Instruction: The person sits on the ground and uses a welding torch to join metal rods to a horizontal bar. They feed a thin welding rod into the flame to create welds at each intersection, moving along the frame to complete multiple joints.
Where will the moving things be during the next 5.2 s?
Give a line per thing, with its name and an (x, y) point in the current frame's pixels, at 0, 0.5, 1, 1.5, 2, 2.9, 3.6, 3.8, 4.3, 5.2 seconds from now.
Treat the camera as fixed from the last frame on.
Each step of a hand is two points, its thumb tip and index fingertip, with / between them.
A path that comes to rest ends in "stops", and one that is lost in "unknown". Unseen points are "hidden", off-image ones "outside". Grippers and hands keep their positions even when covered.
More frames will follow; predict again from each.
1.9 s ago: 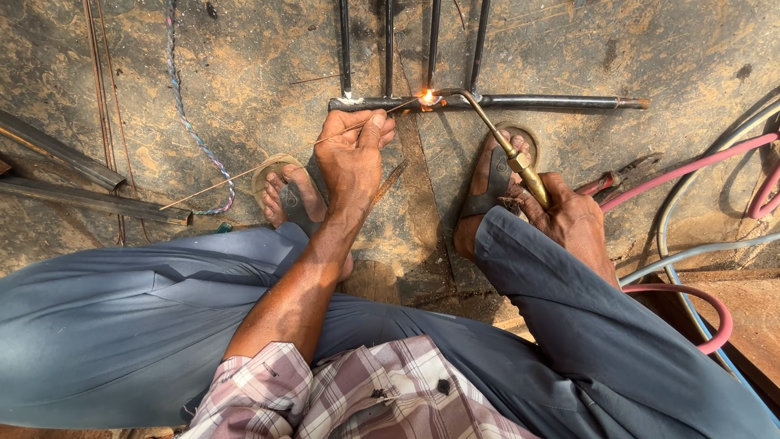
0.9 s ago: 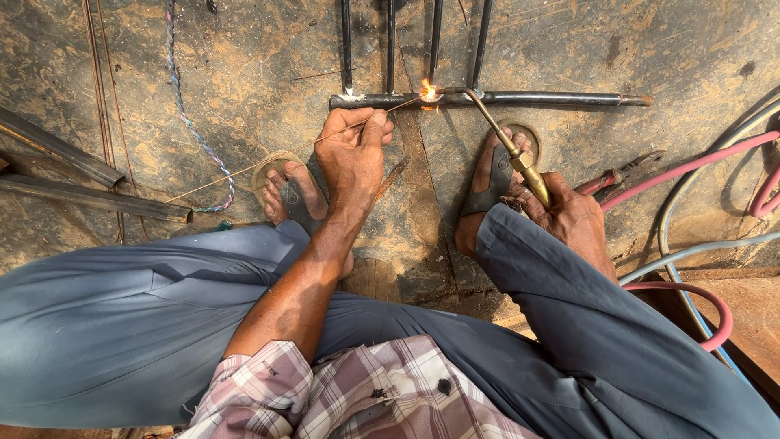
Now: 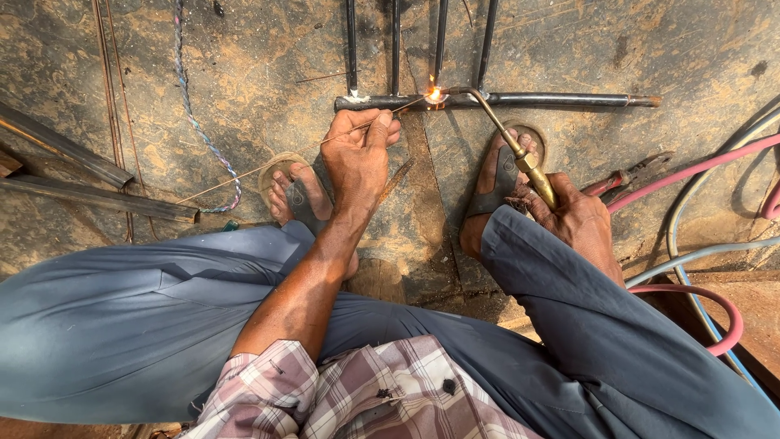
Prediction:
brass welding torch: (519, 154) (520, 158) (520, 155) (520, 155) (520, 156) (494, 151) (485, 152) stops
thin copper-coloured welding rod: (302, 151) (302, 150) (304, 151) (304, 153) (305, 152) (232, 128) (291, 143) (291, 142) (293, 146) (294, 152)
left hand: (387, 110)/(381, 107) (386, 115)/(381, 113) (388, 111)/(384, 108) (388, 112)/(384, 108) (389, 107)/(385, 104) (345, 107)/(329, 100) (365, 117)/(360, 110) stops
right hand: (528, 199)/(539, 186) (528, 202)/(538, 186) (528, 200)/(540, 186) (528, 200)/(540, 184) (531, 200)/(542, 186) (507, 194)/(513, 191) (501, 195)/(508, 189) stops

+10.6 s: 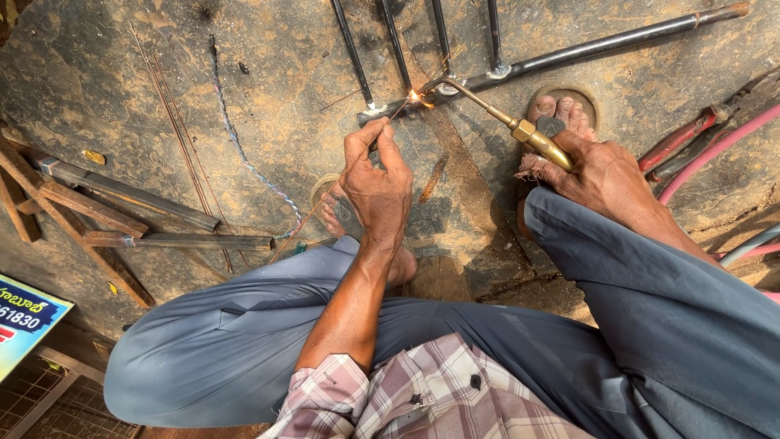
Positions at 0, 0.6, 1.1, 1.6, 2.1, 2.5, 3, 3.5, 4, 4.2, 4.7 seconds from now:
brass welding torch: (516, 124) (525, 120) (530, 114) (529, 114) (529, 114) (530, 113) (535, 112) (533, 112) stops
thin copper-coloured welding rod: (342, 178) (307, 167) stops
left hand: (388, 131)/(381, 126) (368, 125)/(358, 124) (368, 116)/(358, 116) stops
right hand: (541, 168)/(551, 159) (553, 161)/(561, 143) (558, 155)/(565, 124) (553, 156)/(565, 129) (554, 157)/(563, 126) (558, 154)/(566, 124) (563, 154)/(570, 119) (561, 153)/(571, 122) (558, 154)/(569, 123) (556, 153)/(566, 124) (550, 155)/(561, 124)

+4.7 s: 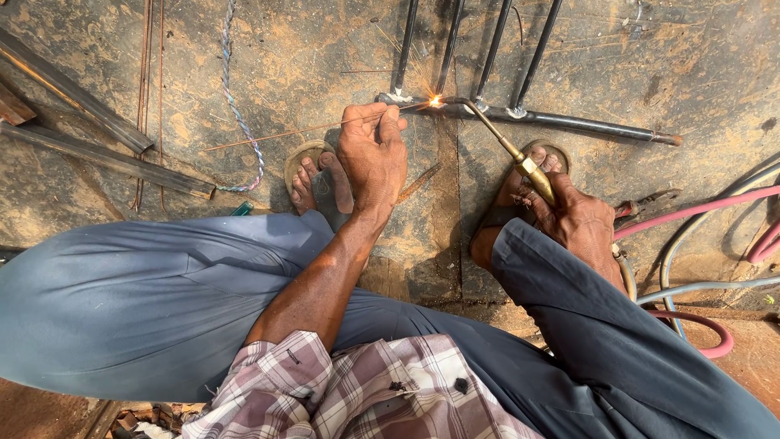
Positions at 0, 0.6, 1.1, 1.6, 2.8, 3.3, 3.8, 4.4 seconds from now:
brass welding torch: (520, 159) (519, 157) (519, 158) (521, 157) (660, 135) (681, 172) (530, 165) (521, 157)
thin copper-coloured welding rod: (318, 127) (318, 129) (319, 129) (319, 132) (393, 11) outside (430, 90) (380, 100)
left hand: (396, 104)/(384, 99) (396, 104)/(385, 99) (397, 103)/(384, 98) (399, 104)/(387, 100) (391, 8)/outside outside (432, 75)/(431, 43) (423, 99)/(422, 87)
right hand: (528, 200)/(542, 178) (528, 197)/(541, 180) (527, 198)/(542, 181) (526, 197)/(543, 179) (623, 165)/(648, 166) (641, 201)/(645, 202) (534, 216)/(537, 219) (526, 203)/(530, 195)

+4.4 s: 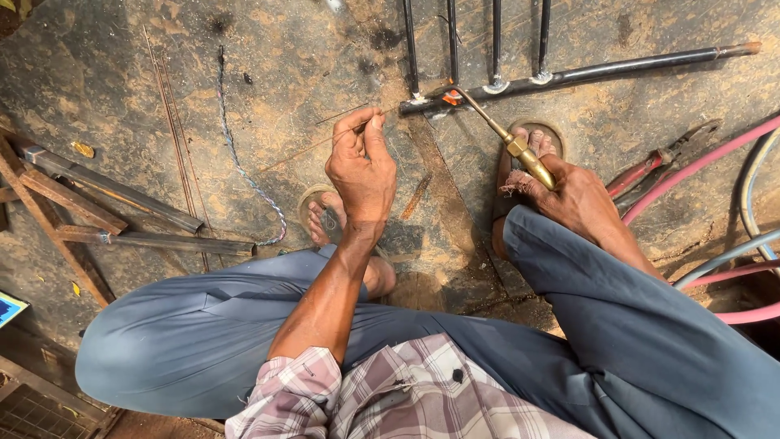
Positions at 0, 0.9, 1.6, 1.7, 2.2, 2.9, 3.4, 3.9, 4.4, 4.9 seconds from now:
brass welding torch: (509, 139) (516, 121) (514, 121) (514, 121) (512, 120) (512, 119) (510, 120) stops
thin copper-coloured welding rod: (336, 137) (340, 143) (340, 144) (341, 145) (340, 144) (346, 141) (358, 141) stops
right hand: (527, 183)/(534, 173) (539, 164)/(551, 150) (537, 162)/(549, 148) (536, 161)/(551, 152) (535, 163)/(550, 147) (534, 164)/(551, 147) (527, 169)/(547, 155) (529, 167)/(546, 155) (527, 166)/(544, 154) (527, 167)/(539, 146)

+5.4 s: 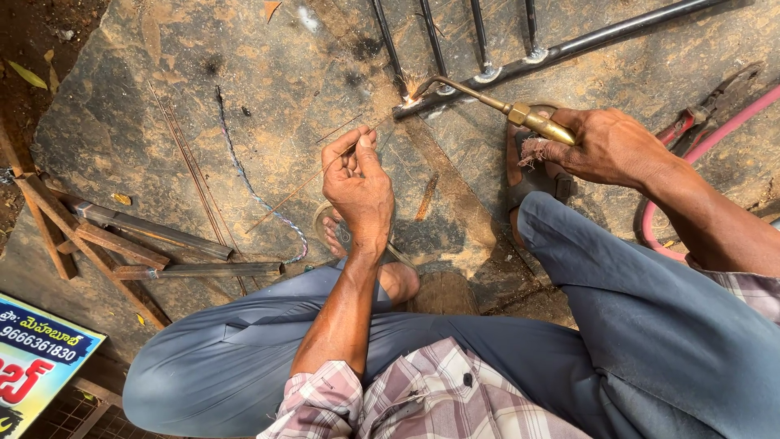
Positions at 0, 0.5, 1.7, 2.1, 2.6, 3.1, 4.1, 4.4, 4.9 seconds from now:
brass welding torch: (508, 110) (509, 111) (506, 112) (505, 112) (507, 113) (510, 119) (530, 119) stops
thin copper-coloured welding rod: (322, 172) (355, 156) (373, 155) (371, 157) (367, 157) (336, 168) (310, 168) stops
left hand: (365, 141)/(360, 133) (373, 142)/(371, 134) (383, 146)/(379, 135) (383, 145)/(378, 136) (378, 145)/(377, 137) (365, 143)/(362, 137) (361, 132)/(354, 129) stops
right hand: (538, 155)/(549, 135) (541, 156)/(546, 129) (536, 156)/(546, 132) (538, 156)/(542, 132) (536, 158)/(544, 130) (541, 161)/(553, 129) (551, 164)/(572, 149) (548, 164)/(567, 147) (546, 164)/(563, 145)

